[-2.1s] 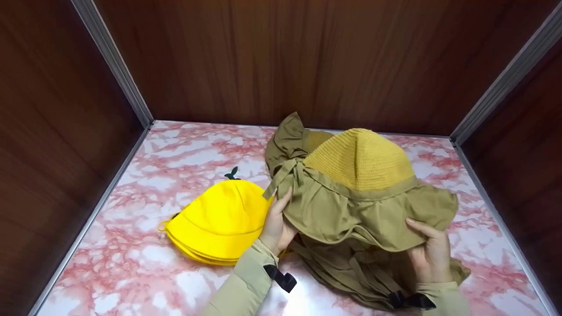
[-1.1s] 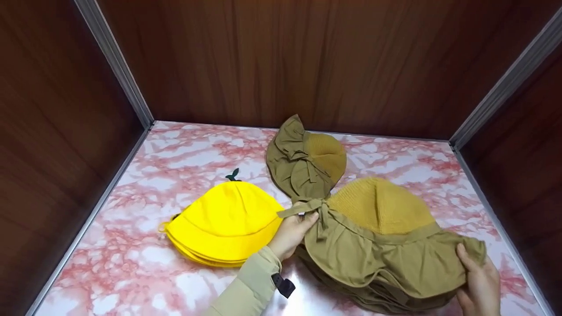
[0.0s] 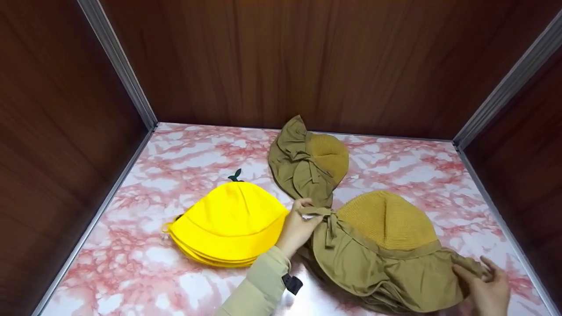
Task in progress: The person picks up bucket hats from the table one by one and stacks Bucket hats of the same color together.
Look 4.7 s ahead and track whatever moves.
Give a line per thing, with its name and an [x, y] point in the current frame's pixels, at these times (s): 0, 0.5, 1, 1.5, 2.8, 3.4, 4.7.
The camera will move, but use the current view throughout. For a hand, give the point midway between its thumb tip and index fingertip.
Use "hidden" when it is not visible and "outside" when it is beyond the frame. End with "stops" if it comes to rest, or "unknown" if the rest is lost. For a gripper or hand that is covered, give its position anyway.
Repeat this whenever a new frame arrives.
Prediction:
olive bucket hat with mustard knit crown: [307, 161] [307, 161] [307, 161] [307, 161] [307, 161] [311, 159] [322, 164]
left hand: [322, 207] [352, 213] [371, 233] unknown
right hand: [464, 253] [408, 225] [386, 225] [379, 229] [379, 229] [378, 229] [391, 217]

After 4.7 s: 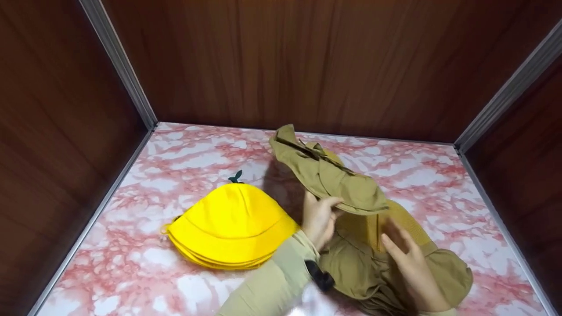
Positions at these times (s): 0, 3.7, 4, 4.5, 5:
olive bucket hat with mustard knit crown: [327, 171] [392, 218] [393, 225] [396, 232] [401, 245]
left hand: [339, 185] [329, 188] [330, 192] [330, 191] [322, 207]

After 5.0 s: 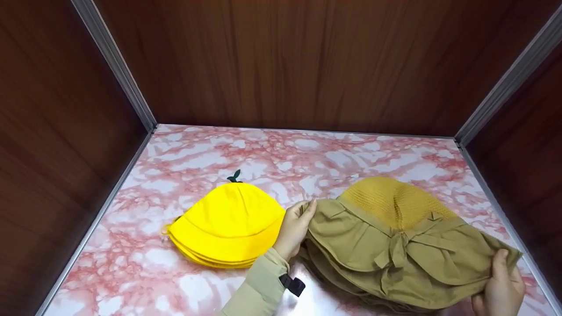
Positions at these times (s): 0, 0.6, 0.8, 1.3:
right hand: [500, 242] [477, 248] [472, 248] unknown

